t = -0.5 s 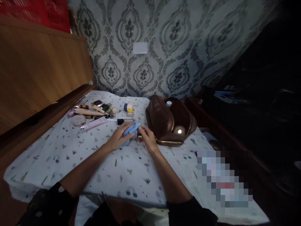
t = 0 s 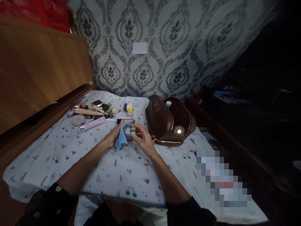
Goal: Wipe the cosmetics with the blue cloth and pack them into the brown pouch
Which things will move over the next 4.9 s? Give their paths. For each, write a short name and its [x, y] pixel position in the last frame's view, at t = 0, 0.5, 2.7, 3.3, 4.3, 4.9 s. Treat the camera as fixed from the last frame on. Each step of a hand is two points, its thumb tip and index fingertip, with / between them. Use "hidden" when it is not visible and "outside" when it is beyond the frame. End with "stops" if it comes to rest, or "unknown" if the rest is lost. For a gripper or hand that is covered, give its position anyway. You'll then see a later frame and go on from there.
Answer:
glass jar with gold lid: [130, 132] [131, 132] [201, 100] [180, 105] [178, 115] [177, 120]
right hand: [131, 133]/[132, 126] [129, 137]/[129, 126] [194, 99]/[195, 93] [174, 107]/[172, 100] [168, 120]/[165, 120] [186, 115]/[186, 107]

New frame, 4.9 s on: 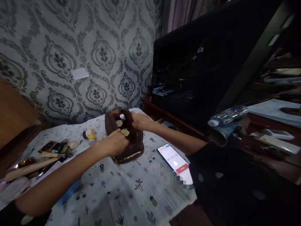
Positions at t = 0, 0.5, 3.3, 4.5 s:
blue cloth: [70, 193] [70, 193] [70, 193] [73, 172]
cream jar with navy lid: [87, 134] [87, 134] [88, 134] [97, 163]
left hand: [125, 144]/[123, 147] [126, 143]/[126, 142] [92, 135]/[85, 132] [72, 169]/[71, 157]
right hand: [133, 123]/[132, 116] [133, 116]/[129, 112] unknown

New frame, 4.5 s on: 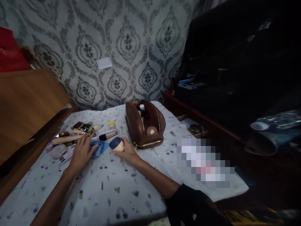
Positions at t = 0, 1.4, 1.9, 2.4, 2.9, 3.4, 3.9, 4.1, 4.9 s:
blue cloth: [98, 148] [111, 149] [107, 153] [108, 151] [108, 155] [107, 157] [107, 157] [106, 157] [104, 160]
cream jar with navy lid: [117, 145] [114, 156] [111, 151] [116, 146] [114, 149] [114, 150] [114, 149] [114, 150] [113, 146]
left hand: [97, 146]/[96, 137] [106, 146]/[106, 150] [104, 145]/[106, 146] [110, 154]/[111, 139] [114, 154]/[112, 148] [113, 153]/[113, 144] [113, 151]/[113, 146] [112, 152]/[112, 149] [106, 146]/[111, 145]
right hand: [112, 153]/[117, 140] [112, 161]/[110, 152] [109, 159]/[110, 145] [112, 154]/[114, 142] [114, 157]/[112, 145] [112, 158]/[111, 144] [113, 158]/[112, 143] [112, 160]/[111, 146] [109, 155]/[114, 142]

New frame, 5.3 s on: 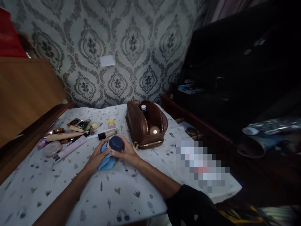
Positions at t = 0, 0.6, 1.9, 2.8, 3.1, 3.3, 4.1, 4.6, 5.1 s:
blue cloth: [106, 160] hidden [108, 159] [91, 154] stops
cream jar with navy lid: [116, 145] [117, 145] [117, 149] [141, 121] [149, 112] [148, 117] hidden hidden hidden
right hand: [111, 154]/[114, 137] [110, 152]/[116, 140] [120, 135]/[116, 147] unknown

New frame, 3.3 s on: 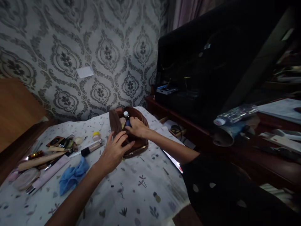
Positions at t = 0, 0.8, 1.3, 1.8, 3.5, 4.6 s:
cream jar with navy lid: [128, 124] hidden hidden hidden [132, 131] [132, 131]
left hand: [121, 147]/[133, 142] [122, 148]/[134, 143] [120, 153]/[130, 144] [89, 170]/[96, 162] [126, 128]/[124, 126] [122, 126]/[123, 121]
right hand: [126, 127]/[129, 122] [127, 136]/[128, 132] [128, 116]/[126, 114] [117, 133]/[113, 131] [125, 117]/[124, 114] [126, 115]/[124, 113]

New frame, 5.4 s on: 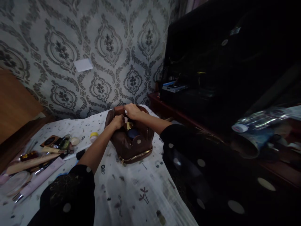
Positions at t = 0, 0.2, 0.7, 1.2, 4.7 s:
left hand: [123, 122]/[124, 120] [126, 123]/[124, 120] [124, 119]/[126, 119] [95, 167]/[102, 161] [112, 140]/[122, 131]
right hand: [126, 114]/[125, 112] [126, 115]/[125, 112] [126, 114]/[125, 111] [109, 125]/[113, 124] [126, 141]/[124, 131]

